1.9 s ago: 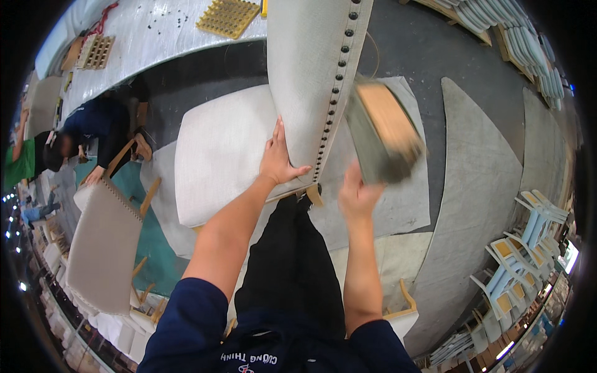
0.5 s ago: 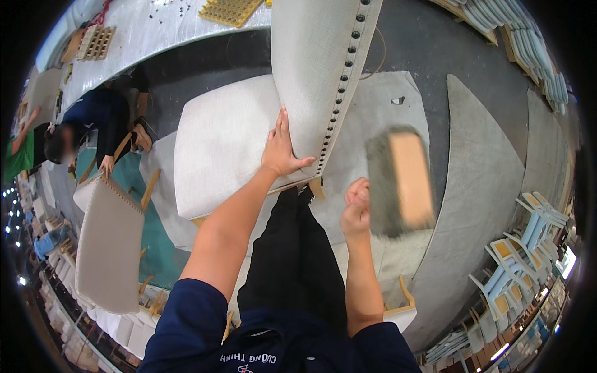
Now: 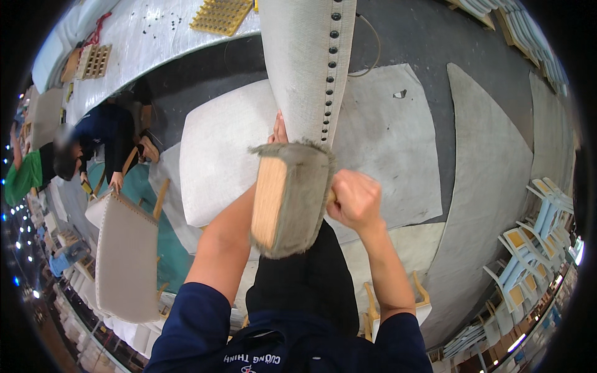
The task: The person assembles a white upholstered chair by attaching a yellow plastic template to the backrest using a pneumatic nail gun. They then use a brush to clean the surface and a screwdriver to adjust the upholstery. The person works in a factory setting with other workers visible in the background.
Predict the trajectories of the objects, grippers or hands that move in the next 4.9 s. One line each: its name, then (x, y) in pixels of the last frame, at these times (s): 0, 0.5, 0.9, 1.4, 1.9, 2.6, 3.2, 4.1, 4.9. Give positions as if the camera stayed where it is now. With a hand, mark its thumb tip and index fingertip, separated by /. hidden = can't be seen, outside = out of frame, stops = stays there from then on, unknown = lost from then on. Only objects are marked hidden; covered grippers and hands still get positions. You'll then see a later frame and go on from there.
padded wooden mallet: (295, 198) (400, 57) (400, 55) (396, 55) (403, 93) outside hidden hidden hidden
yellow-handled screwdriver: (257, 6) (257, 6) (257, 6) (257, 6) (257, 6) (239, 22) (216, 46) (377, 202) (370, 204)
left hand: (310, 148)/(289, 114) (314, 166)/(276, 113) (318, 166)/(281, 116) (319, 162)/(284, 113) (249, 43)/(245, 39) (252, 14)/(243, 18) (232, 74)/(242, 77) (303, 157)/(303, 134) (330, 39)/outside
right hand: (323, 189)/(334, 182) (329, 80)/(353, 83) (337, 83)/(357, 80) (353, 76)/(359, 78) (335, 124)/(347, 111) outside (337, 15)/(338, 12) (372, 191)/(359, 202) (367, 204)/(355, 208)

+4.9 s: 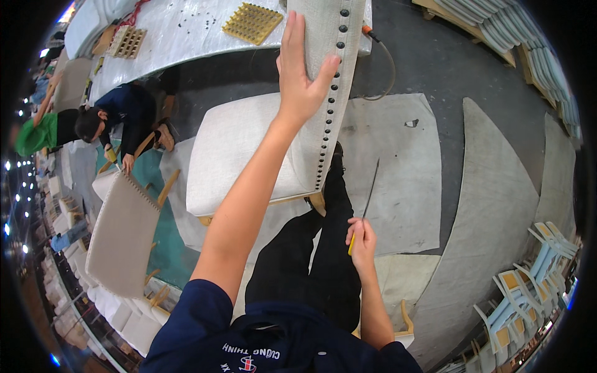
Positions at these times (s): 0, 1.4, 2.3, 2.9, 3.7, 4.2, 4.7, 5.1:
yellow-handled screwdriver: (362, 220) (361, 169) (358, 165) (365, 145) (357, 147) (360, 135) (368, 110) (375, 138)
dark upholstery tack: hidden (331, 111) (331, 111) (334, 111) (339, 111) (337, 111) (284, 153) hidden
left hand: (342, 63)/(299, 15) (329, 104)/(292, 65) (335, 112)/(290, 68) (351, 115)/(293, 68) (330, 116)/(334, 104) (329, 113)/(333, 103) (285, 154)/(279, 149) (297, 226)/(295, 222)
right hand: (359, 220)/(349, 222) (362, 177)/(363, 180) (361, 178)/(363, 183) (365, 149)/(368, 152) (357, 154)/(362, 164) (361, 139)/(365, 143) (338, 108)/(352, 117) (356, 129)/(363, 137)

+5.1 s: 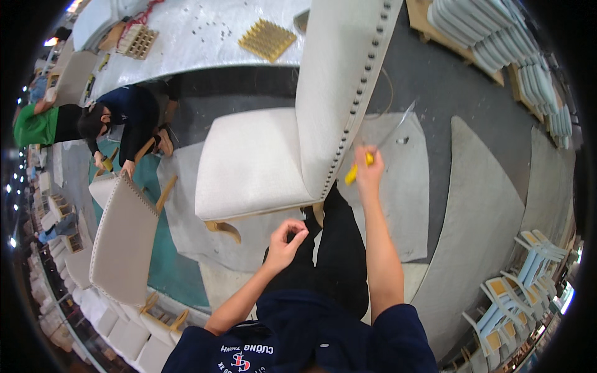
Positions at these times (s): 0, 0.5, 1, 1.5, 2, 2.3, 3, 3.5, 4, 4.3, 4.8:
yellow-handled screwdriver: (373, 154) (384, 194) (269, 139) (262, 84) (270, 15) (270, 11) (264, 12) stops
yellow-green pneumatic nail gun: hidden hidden hidden hidden hidden hidden outside (262, 11) outside outside (439, 179)
left hand: (305, 230)/(303, 227) (290, 206)/(297, 206) (262, 136)/(271, 138) (252, 88)/(257, 93) (265, 12)/(268, 14) (259, 9)/(263, 12) (284, 152)/(286, 155) (287, 155)/(289, 156) (225, 46)/(229, 48) (224, 52)/(230, 55) (296, 173)/(294, 162)
right hand: (356, 146)/(362, 153) (368, 193)/(371, 192) (309, 168)/(282, 136) (357, 46)/(363, 40) (352, 40)/(354, 42) (361, 33)/(364, 31) outside (268, 13)/(265, 9) outside outside (426, 176)/(438, 158)

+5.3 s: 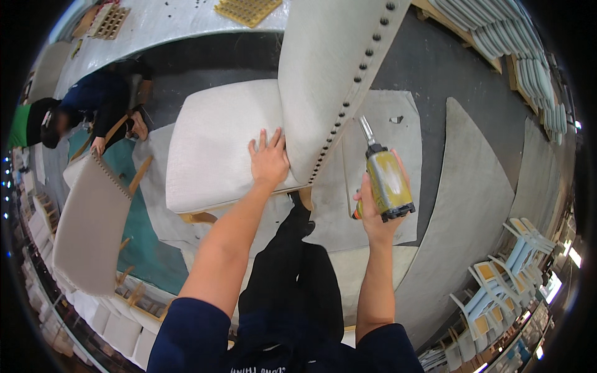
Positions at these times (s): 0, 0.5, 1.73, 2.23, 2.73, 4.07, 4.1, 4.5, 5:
yellow-green pneumatic nail gun: (386, 179) (375, 160) (386, 151) (388, 152) (380, 143) (396, 44) (393, 38) hidden hidden
right hand: (366, 178)/(390, 153) (349, 162)/(380, 129) (365, 161)/(384, 123) (361, 161)/(383, 122) (358, 153)/(378, 116) (385, 40)/(398, 38) (382, 34)/(395, 33) (346, 2)/outside outside

